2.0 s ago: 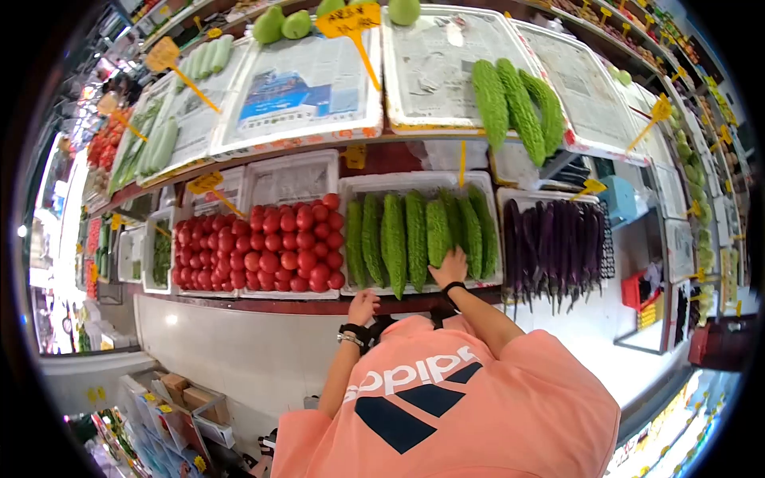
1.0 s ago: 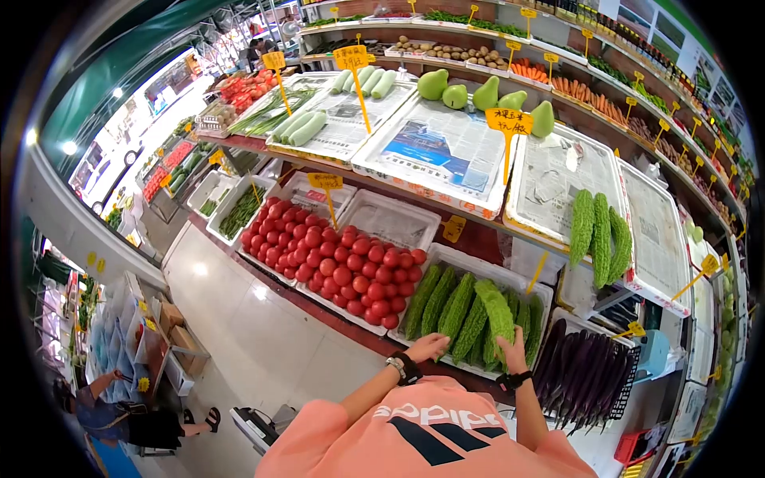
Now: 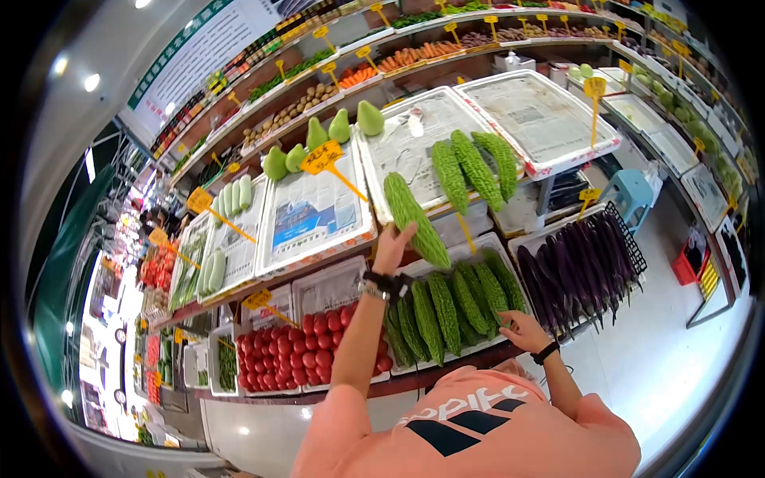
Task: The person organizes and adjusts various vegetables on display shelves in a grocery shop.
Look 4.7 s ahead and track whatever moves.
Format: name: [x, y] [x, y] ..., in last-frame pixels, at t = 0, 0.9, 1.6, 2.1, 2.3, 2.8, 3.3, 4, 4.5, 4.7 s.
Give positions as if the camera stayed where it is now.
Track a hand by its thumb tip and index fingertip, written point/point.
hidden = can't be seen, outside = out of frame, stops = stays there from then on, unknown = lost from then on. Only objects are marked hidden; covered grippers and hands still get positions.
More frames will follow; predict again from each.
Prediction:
pale green bitter gourd: [412, 219] [432, 186] stops
long green bitter gourd: [445, 313] [445, 313] [445, 313] [445, 313] [445, 313] [441, 304] [440, 303] [442, 300] [432, 292] [428, 291]
left hand: [413, 225]/[412, 223] [425, 179]/[414, 192] [441, 346]/[417, 346] [441, 338]/[416, 328] [461, 340]/[444, 352] [465, 335]/[443, 339] [466, 331]/[459, 346] [465, 325]/[441, 329] [435, 291]/[439, 297] [432, 291]/[437, 298]
right hand: [503, 331]/[503, 315] [539, 343]/[541, 334] [524, 357]/[525, 347] [526, 364]/[528, 354] [529, 367]/[531, 358] [532, 367]/[534, 358] [532, 364]/[535, 356] [537, 367]/[541, 359] [530, 363]/[534, 356] [527, 363]/[531, 355]

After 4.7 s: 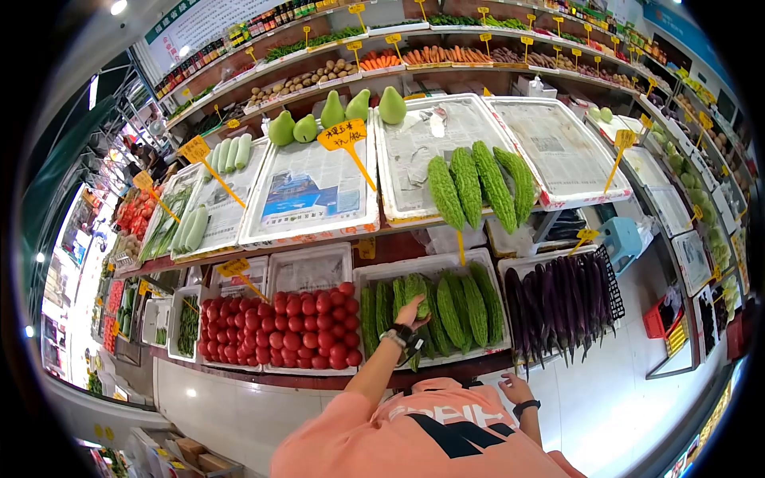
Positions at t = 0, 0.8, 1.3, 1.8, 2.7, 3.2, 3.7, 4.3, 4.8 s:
long green bitter gourd: [416, 295] [395, 229] [415, 190] [400, 194] stops
slender green bitter gourd: [399, 296] [399, 296] [399, 296] [399, 296] [405, 318] [371, 324] [292, 338] [317, 235] [350, 203]
left hand: [421, 296]/[423, 304] [387, 268]/[406, 266] [418, 204]/[419, 208] [410, 320]/[387, 312] [415, 342]/[397, 340] [362, 341]/[374, 345] [285, 374]/[299, 370] [308, 255]/[323, 259] [343, 218]/[355, 224]
right hand: [500, 384]/[504, 376] [497, 380]/[501, 372] [506, 400]/[511, 396] [505, 396]/[510, 391] [504, 404]/[509, 399] [496, 398]/[500, 393] [491, 393]/[492, 387] [501, 391]/[499, 383] [501, 407]/[505, 401]

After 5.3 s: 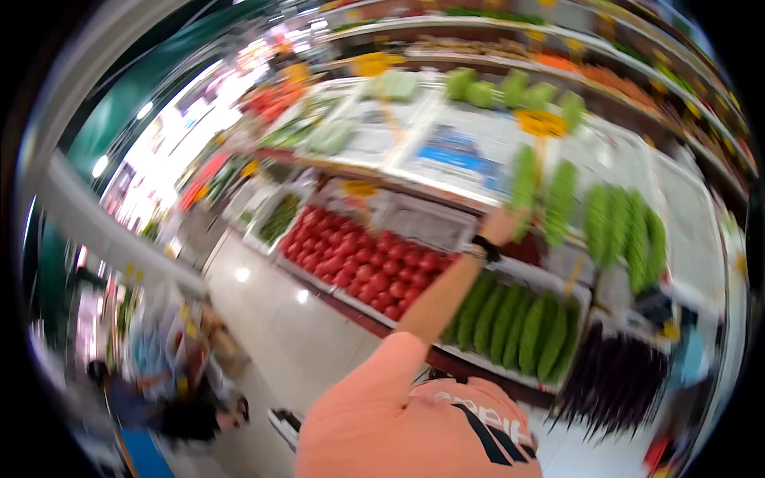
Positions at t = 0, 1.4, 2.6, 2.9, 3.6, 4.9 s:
left hand: [523, 211]/[514, 211] [483, 276]/[472, 272] [534, 363]/[526, 355] [536, 371]/[525, 367] [533, 383]/[528, 377] outside
right hand: [526, 429]/[528, 428] [531, 416]/[532, 418] [512, 463]/[512, 462] [507, 472]/[505, 473] [554, 472]/[554, 470] outside

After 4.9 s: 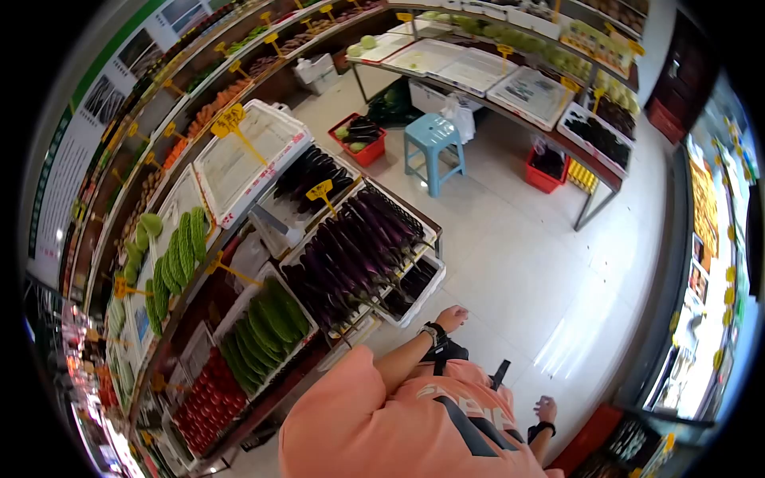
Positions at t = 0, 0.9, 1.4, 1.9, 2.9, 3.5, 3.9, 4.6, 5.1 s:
long dark purple eggplant: hidden hidden hidden hidden hidden [321, 168] [327, 177] [305, 102] [233, 101]
left hand: [466, 314]/[466, 313] [465, 198]/[467, 202] [421, 182]/[423, 186] [390, 189]/[392, 194] [361, 170]/[365, 174] [356, 148]/[359, 153] [364, 152]/[367, 158] [339, 155]/[342, 158] [338, 151]/[340, 154]
right hand: [542, 398]/[541, 397] [566, 209]/[564, 210] [493, 129]/[492, 132] [375, 132]/[367, 132] [326, 163]/[310, 160] [328, 167]/[312, 169] [327, 175]/[315, 176] [311, 93]/[308, 97] [252, 85]/[246, 82]

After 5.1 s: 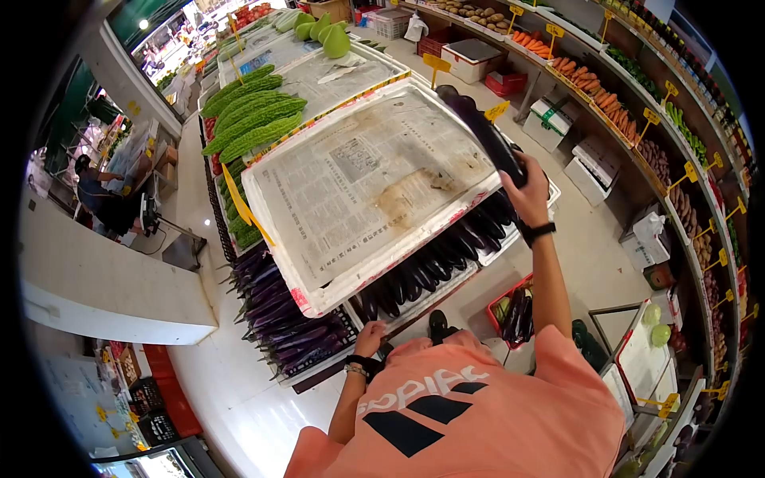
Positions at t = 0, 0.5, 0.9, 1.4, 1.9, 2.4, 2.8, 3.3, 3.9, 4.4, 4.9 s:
curved dark purple eggplant: hidden hidden [456, 248] [447, 252] [467, 258] [533, 249] [466, 172] [472, 162] [510, 140] stops
left hand: [381, 326]/[382, 324] [370, 333]/[370, 333] [377, 329]/[376, 329] [369, 320]/[375, 314] [374, 306]/[380, 303] [389, 292]/[398, 290] [387, 304]/[395, 302] [395, 298]/[401, 295] [419, 268]/[406, 281] [421, 267]/[405, 280] [402, 258]/[407, 263]
right hand: [505, 174]/[518, 154] [501, 163]/[515, 150] [459, 260]/[461, 241] [452, 260]/[452, 244] [480, 272]/[472, 269] [578, 292]/[537, 276] [500, 178]/[484, 181] [494, 181]/[496, 173] [546, 221]/[540, 216] [544, 241]/[540, 239] [523, 215]/[518, 199]

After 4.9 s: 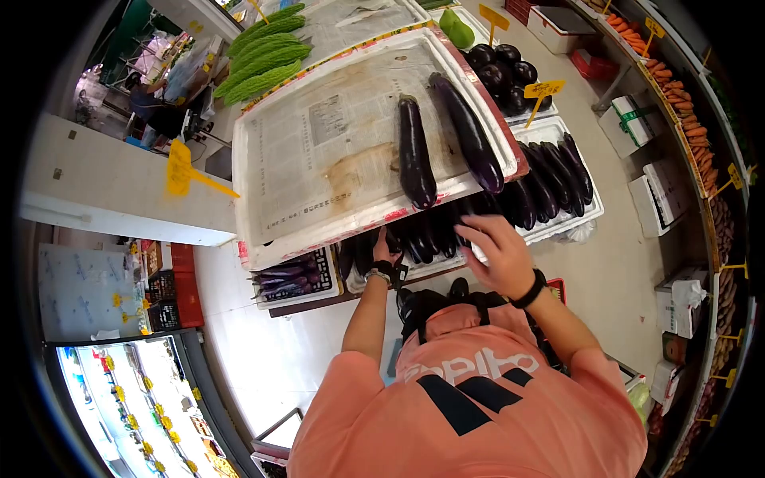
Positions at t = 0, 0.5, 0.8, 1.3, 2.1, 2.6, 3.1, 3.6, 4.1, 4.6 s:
curved dark purple eggplant: [415, 152] [414, 144] [426, 143] [446, 138] [443, 148] stops
glossy purple eggplant: [392, 235] [378, 288] [363, 279] [409, 165] stops
thick blackish eggplant: hidden hidden hidden [521, 198] [521, 198] [521, 191] [515, 222] [431, 280] [352, 297] [355, 199]
left hand: [382, 227]/[389, 232] [373, 330]/[368, 322] [346, 342]/[358, 316] [407, 181]/[416, 189] [413, 217]/[402, 191] [385, 270]/[381, 251] [420, 275]/[420, 260] [436, 307]/[439, 286] [373, 318]/[370, 293] [333, 211]/[359, 208]
right hand: [471, 248]/[463, 228] [428, 203]/[415, 187] [443, 197]/[427, 177] [471, 195]/[455, 173] [523, 215]/[540, 201] [519, 213]/[535, 197] [526, 237]/[524, 238] [469, 293]/[454, 287] [401, 291]/[385, 296] [501, 229]/[502, 221]

